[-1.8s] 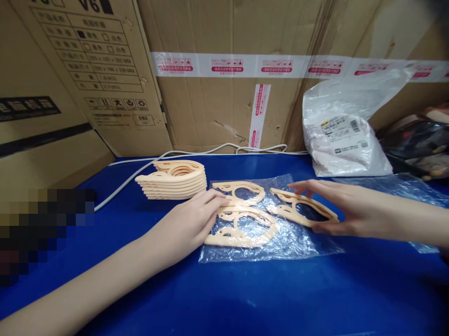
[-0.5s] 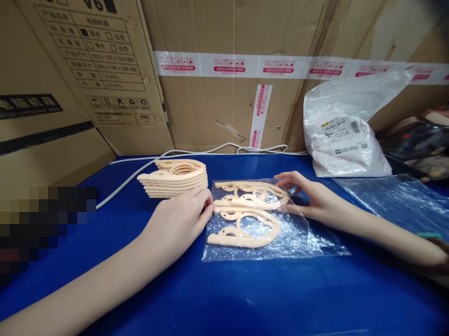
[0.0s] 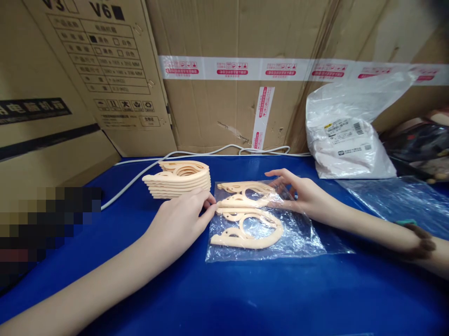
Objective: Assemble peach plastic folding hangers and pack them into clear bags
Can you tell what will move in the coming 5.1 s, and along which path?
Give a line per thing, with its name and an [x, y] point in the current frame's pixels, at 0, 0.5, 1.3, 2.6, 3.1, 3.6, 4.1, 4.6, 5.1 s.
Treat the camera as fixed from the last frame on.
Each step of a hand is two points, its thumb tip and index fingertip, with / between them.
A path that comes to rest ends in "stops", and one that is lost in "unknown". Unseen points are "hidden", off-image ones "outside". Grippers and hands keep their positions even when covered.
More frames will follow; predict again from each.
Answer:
peach folding hanger: [177, 171] [177, 171] [177, 171] [180, 170] [186, 171] [251, 212] [253, 212] [253, 216] [266, 220]
left hand: [213, 206]/[212, 208] [215, 203]/[213, 208] [217, 200]/[212, 210] [186, 181]/[180, 155] [190, 181]/[186, 155] [247, 233]/[250, 185] [248, 239]/[245, 181] [251, 246]/[249, 184] [259, 251]/[261, 192]
right hand: [268, 204]/[265, 178] [263, 203]/[262, 179] [265, 201]/[263, 178] [285, 189]/[277, 173] [294, 178]/[285, 164] [283, 214]/[269, 191] [285, 212]/[268, 186] [284, 217]/[268, 190] [286, 237]/[263, 195]

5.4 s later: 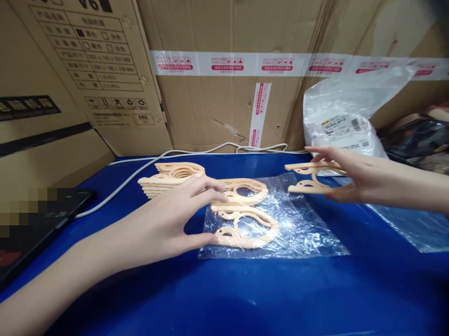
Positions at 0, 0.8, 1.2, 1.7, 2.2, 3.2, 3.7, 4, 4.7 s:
peach folding hanger: [321, 178] [287, 226] [271, 226] [253, 227] [247, 227] stops
peach folding hanger: [173, 172] [173, 172] [173, 172] [173, 172] [173, 172] [174, 173] [178, 172] [214, 185] [252, 212]
left hand: [216, 234]/[227, 206] [213, 241]/[191, 247] [211, 242]/[189, 249] [202, 242]/[192, 251] [204, 241]/[196, 251] [182, 189]/[177, 155] [186, 184]/[179, 159] [217, 210]/[214, 164] [239, 232]/[237, 179]
right hand: [325, 189]/[307, 151] [312, 242]/[274, 187] [296, 240]/[266, 186] [292, 237]/[263, 187] [279, 237]/[256, 194] [293, 198]/[273, 181] [297, 191]/[282, 178] [295, 195]/[277, 189] [284, 210]/[270, 186]

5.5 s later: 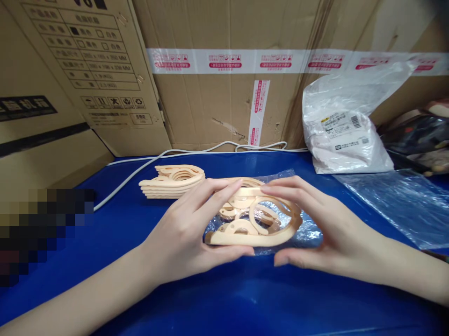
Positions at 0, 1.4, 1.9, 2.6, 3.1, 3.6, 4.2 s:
peach folding hanger: [254, 216] hidden hidden [255, 206] [248, 205] [243, 205] [242, 205]
left hand: [250, 244]/[246, 184] [216, 204]/[220, 193] [218, 206]/[222, 195] [214, 200]/[220, 192] [205, 200]/[212, 191] [221, 216]/[215, 193] [226, 220]/[217, 196]

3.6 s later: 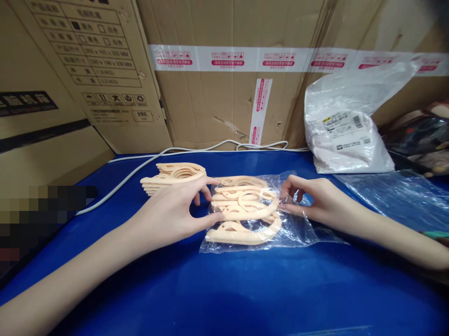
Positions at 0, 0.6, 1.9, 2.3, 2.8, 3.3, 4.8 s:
clear plastic bag with hangers: [265, 215] [266, 215] [274, 214] [276, 214] [265, 211] [256, 212] [232, 158]
left hand: [223, 213]/[217, 191] [228, 217]/[219, 193] [278, 240]/[278, 204] [303, 278]/[298, 226] [288, 260]/[303, 234] [290, 250]/[290, 239] [264, 199]/[250, 172]
right hand: [278, 207]/[286, 202] [282, 206]/[274, 200] [290, 184]/[297, 178] [294, 170]/[298, 165] [286, 195]/[276, 168] [273, 209]/[255, 187] [241, 160]/[233, 148]

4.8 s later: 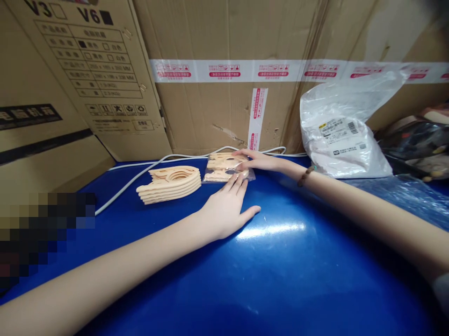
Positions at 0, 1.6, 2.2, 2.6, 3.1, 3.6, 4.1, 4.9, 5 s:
empty clear plastic bag: [396, 198] hidden [268, 252] [256, 258] [243, 242] [247, 245] [248, 244] stops
left hand: [260, 207]/[246, 179] [216, 207]/[221, 175] [235, 256]/[237, 215] [215, 271]/[228, 211] [199, 270]/[209, 202] [205, 275]/[212, 198] [191, 279]/[206, 193] [195, 275]/[208, 190] [196, 275]/[208, 190]

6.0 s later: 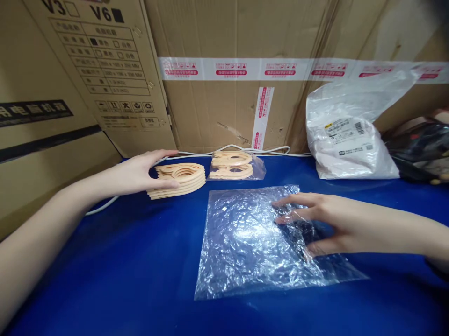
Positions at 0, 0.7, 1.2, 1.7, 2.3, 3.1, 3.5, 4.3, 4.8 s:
peach folding hanger: [176, 173] [176, 172] [251, 205] [256, 211] [255, 211] [256, 213] [262, 223] [287, 215] [305, 210]
empty clear plastic bag: [263, 240] [251, 243] [246, 253] [246, 253] [246, 253] [246, 253] [246, 253] [237, 253] [238, 252]
left hand: [183, 182]/[178, 152] [180, 184]/[177, 159] [240, 229]/[245, 174] [249, 246]/[253, 183] [242, 233]/[254, 184] [237, 228]/[255, 185] [257, 252]/[263, 193] [196, 226]/[204, 204] [194, 226]/[201, 204]
right hand: [306, 258]/[279, 226] [297, 231]/[285, 226] [291, 211]/[296, 204] [287, 208]/[291, 195] [286, 210]/[284, 194] [286, 217]/[277, 197] [275, 252]/[262, 201] [306, 233]/[279, 190] [321, 227]/[291, 187]

